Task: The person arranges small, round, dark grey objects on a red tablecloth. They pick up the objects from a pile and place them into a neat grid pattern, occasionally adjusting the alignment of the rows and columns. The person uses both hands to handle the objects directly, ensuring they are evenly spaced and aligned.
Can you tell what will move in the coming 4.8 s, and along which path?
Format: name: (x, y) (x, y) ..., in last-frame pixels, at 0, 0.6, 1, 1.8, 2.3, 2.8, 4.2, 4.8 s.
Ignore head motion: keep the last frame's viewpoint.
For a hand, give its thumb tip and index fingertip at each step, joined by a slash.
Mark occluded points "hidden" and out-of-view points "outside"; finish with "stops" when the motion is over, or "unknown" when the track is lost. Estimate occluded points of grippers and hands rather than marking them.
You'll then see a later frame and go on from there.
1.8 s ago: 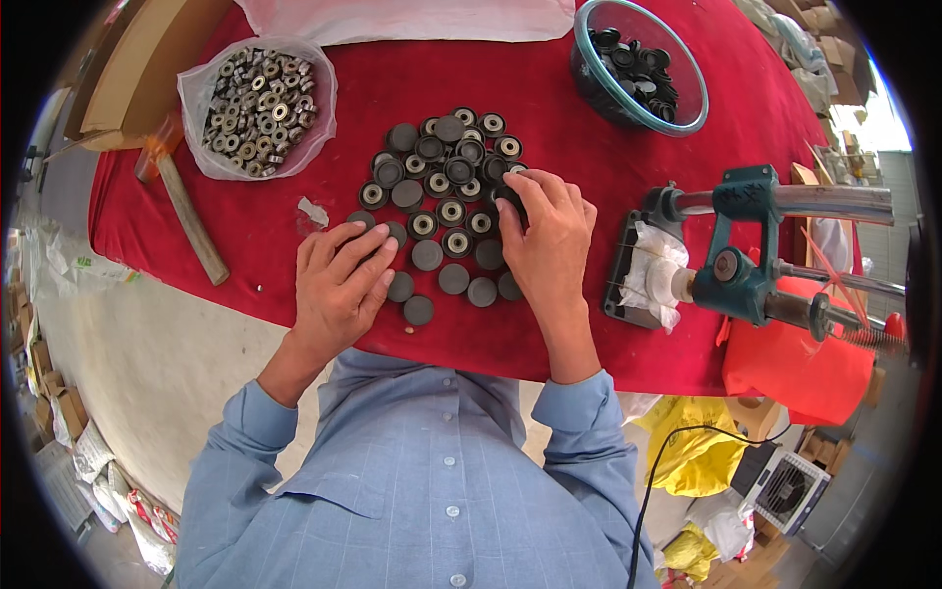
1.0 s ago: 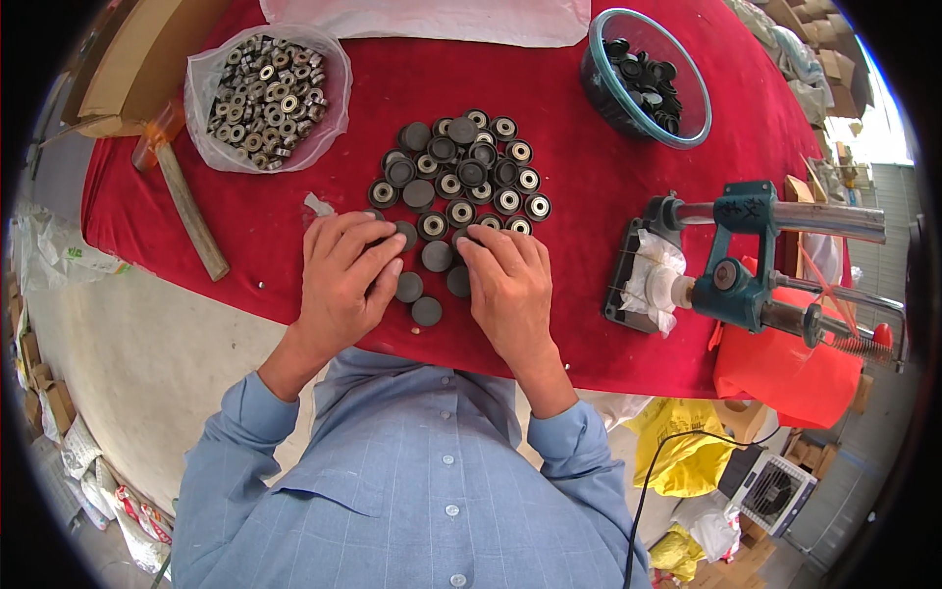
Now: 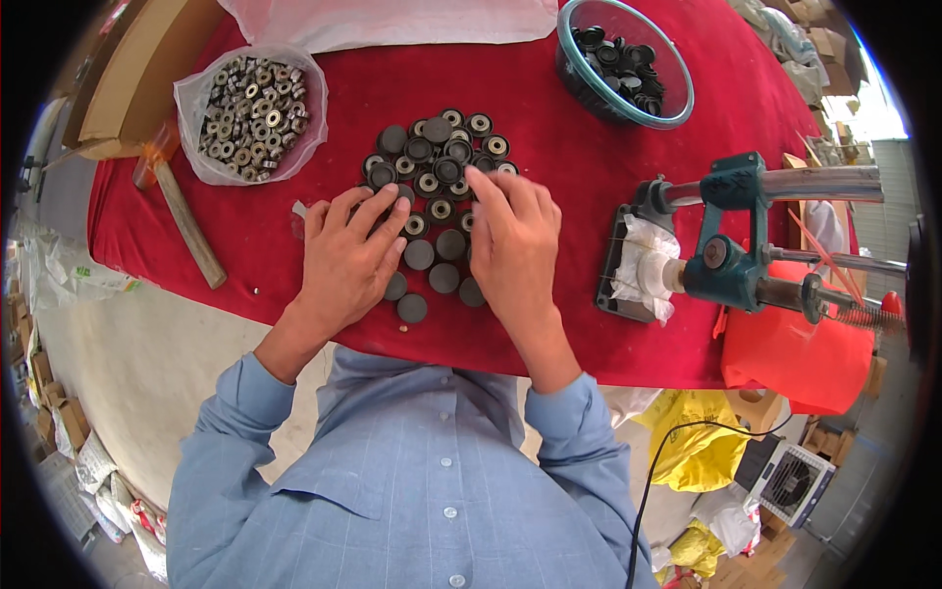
dark grey round cap: (480, 165) (453, 189) (438, 209) stops
dark grey round cap: hidden (381, 173) (379, 178) (338, 174) (358, 192) stops
dark grey round cap: hidden hidden hidden hidden hidden (474, 155) (412, 227) (414, 233)
left hand: (393, 243)/(405, 204) (381, 188)/(383, 158) (381, 188)/(385, 165) (345, 184)/(342, 159) (359, 217)/(365, 192) (357, 241)/(364, 206) (354, 240)/(364, 203) (362, 251)/(368, 216)
right hand: (474, 214)/(469, 176) (454, 202)/(450, 194) (456, 231)/(445, 213) (450, 245)/(443, 222) (488, 175)/(491, 144) (462, 158)/(471, 131) (414, 264)/(412, 240) (473, 199)/(482, 181)

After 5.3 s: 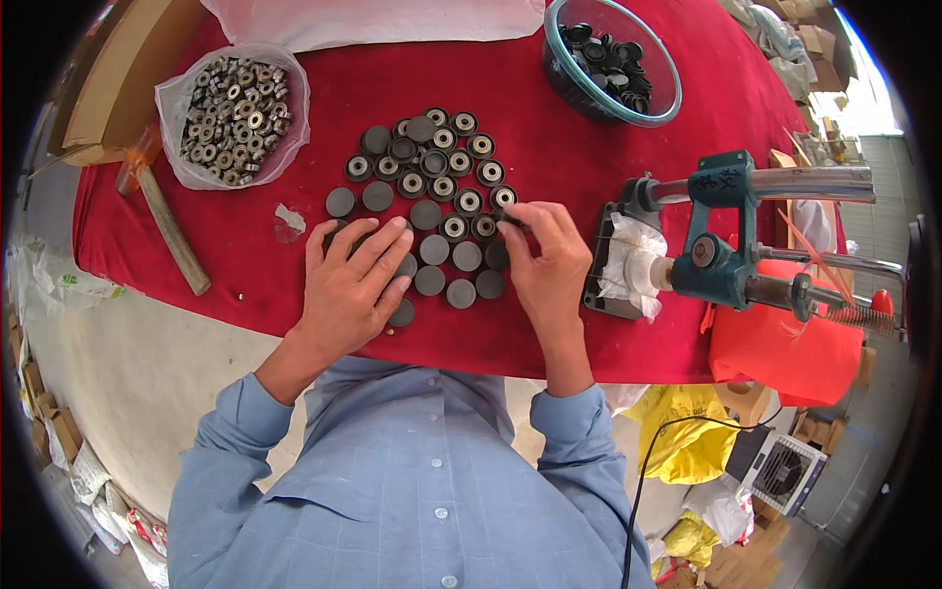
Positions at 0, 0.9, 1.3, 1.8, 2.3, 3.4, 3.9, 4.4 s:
dark grey round cap: (512, 221) (483, 225) stops
dark grey round cap: hidden hidden hidden (425, 170) (336, 162) (362, 166) (364, 166) hidden
dark grey round cap: hidden hidden hidden (445, 133) (418, 135) (452, 221) stops
left hand: (398, 280)/(406, 235) (393, 256)/(401, 214) (430, 175)/(438, 146) (424, 183)/(429, 156) (338, 166)/(340, 140) (356, 202)/(363, 171) (362, 191)/(363, 160) (396, 164)/(392, 137)
right hand: (503, 223)/(511, 207) (491, 262)/(484, 234) (511, 185)/(510, 164) (442, 139)/(438, 111) (418, 146)/(412, 120) (458, 239)/(457, 219) (462, 269)/(457, 228) (490, 246)/(481, 216)

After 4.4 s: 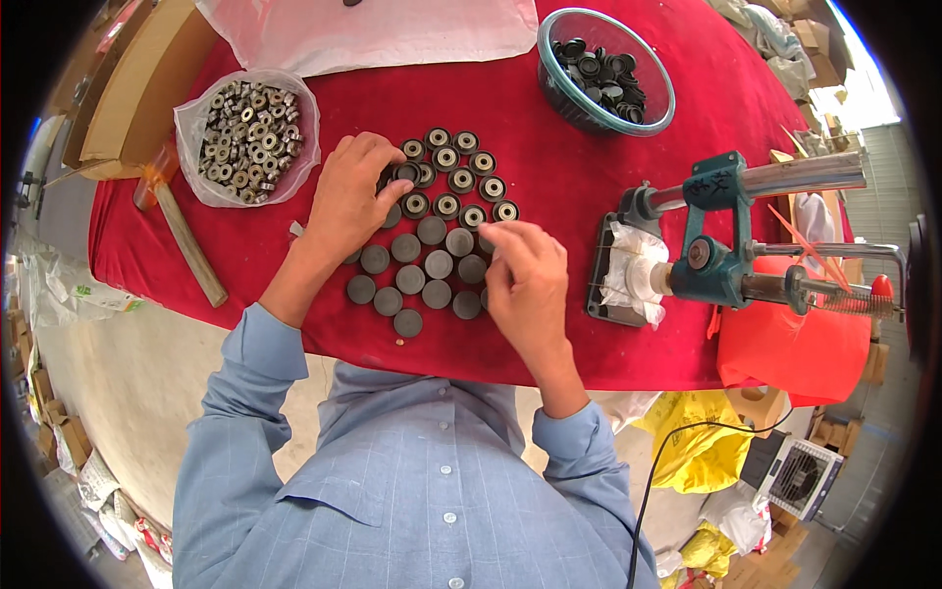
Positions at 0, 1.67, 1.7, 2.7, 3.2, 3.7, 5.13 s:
dark grey round cap: (487, 239) (471, 217) stops
left hand: (403, 183)/(398, 157) (375, 157)/(374, 134) (372, 154)/(369, 132) (377, 197)/(384, 162) (376, 207)/(385, 164) (381, 207)/(386, 163) (414, 169)/(427, 141)
right hand: (494, 260)/(484, 230) (479, 259)/(473, 220) (479, 259)/(473, 220) (610, 73)/(638, 61) (565, 82)/(577, 62) (614, 57)/(615, 49) (552, 180)/(556, 166)

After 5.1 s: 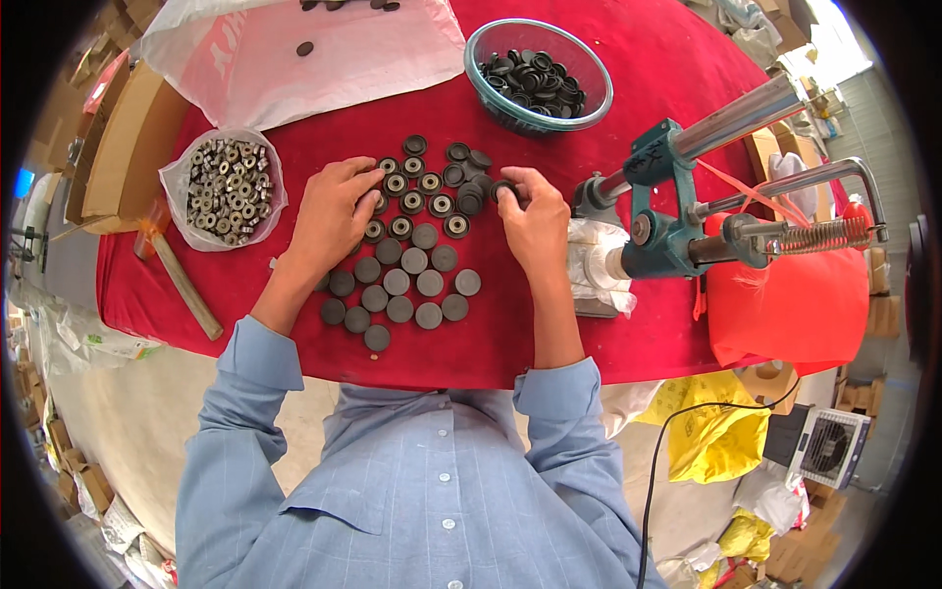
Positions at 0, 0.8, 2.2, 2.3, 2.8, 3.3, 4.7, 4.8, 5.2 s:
dark grey round cap: (415, 146) (415, 146) (415, 146) (415, 146) (406, 142) (329, 218) stops
dark grey round cap: hidden (400, 187) (357, 164) (355, 167) (347, 181) (337, 197) stops
dark grey round cap: (505, 191) (499, 212) (501, 214) (501, 213) (476, 214) (456, 224) stops
left hand: (372, 199)/(380, 172) (380, 222)/(390, 198) (376, 157)/(379, 143) (384, 151)/(391, 131) (413, 149)/(411, 131) (327, 224)/(329, 206) (381, 275)/(386, 240) stops
right hand: (502, 189)/(505, 174) (495, 213)/(498, 197) (499, 213)/(501, 196) (500, 214)/(502, 196) (474, 224)/(476, 209) (468, 241)/(458, 223) (489, 229)/(490, 200) (491, 229)/(496, 206) (485, 221)/(484, 203)

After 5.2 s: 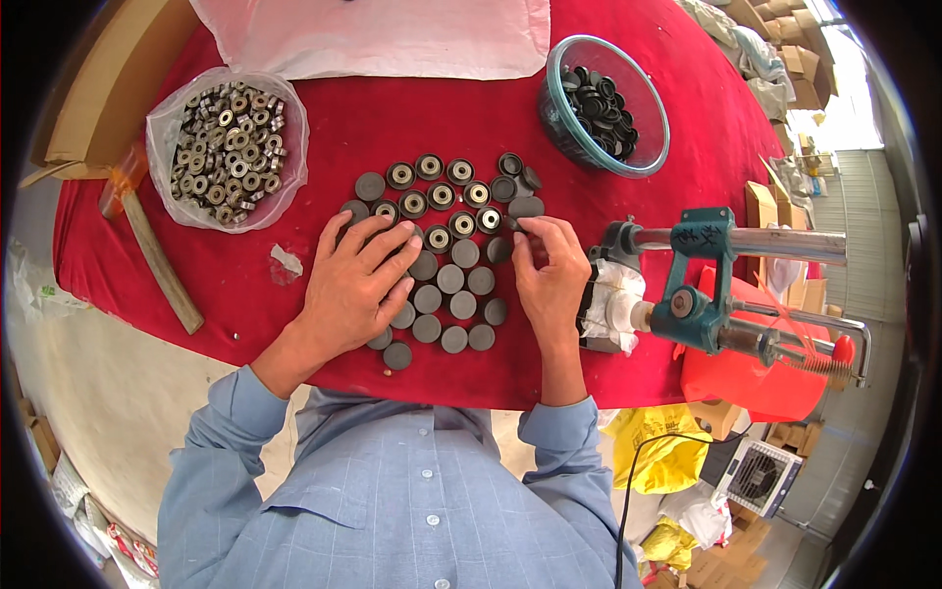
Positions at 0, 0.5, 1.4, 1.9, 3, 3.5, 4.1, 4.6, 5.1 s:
dark grey round cap: (521, 227) (440, 238) (439, 243) hidden hidden hidden hidden hidden hidden
dark grey round cap: hidden (503, 188) (503, 188) (508, 196) (490, 219) stops
dark grey round cap: hidden hidden hidden hidden hidden (528, 252) (530, 261) (459, 219) (462, 224)
right hand: (518, 241)/(523, 223) (450, 259)/(445, 243) (456, 275)/(443, 246) (508, 207)/(508, 180) (500, 262)/(495, 230) (558, 242)/(571, 211) (522, 270)/(536, 244) (468, 232)/(467, 218) (468, 266)/(464, 233)

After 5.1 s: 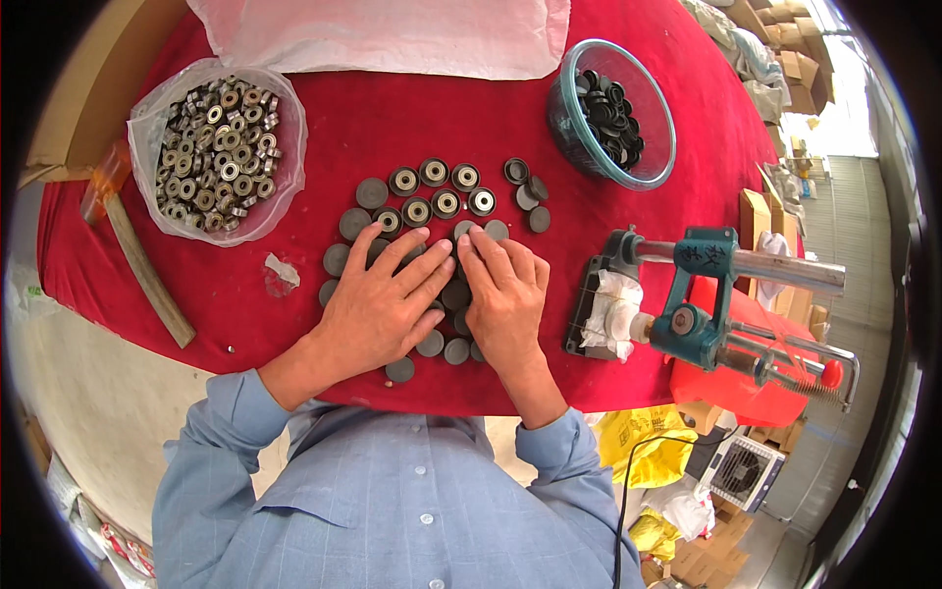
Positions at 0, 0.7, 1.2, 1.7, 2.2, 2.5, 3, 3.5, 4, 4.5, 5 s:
dark grey round cap: (539, 219) (539, 219) (535, 223) (535, 226) (500, 209) (482, 197) stops
dark grey round cap: (515, 171) (515, 171) (515, 171) (515, 171) (515, 171) (515, 171) (515, 171) (514, 174) (469, 175) stops
right hand: (469, 274)/(465, 241) (486, 263)/(478, 237) (539, 237)/(547, 215) (542, 240)/(556, 218) (489, 220)/(504, 199) (478, 211)/(483, 187) (491, 237)/(489, 194) (510, 179)/(518, 157) (474, 186)/(473, 172) (485, 214)/(473, 180) (534, 198)/(540, 176)

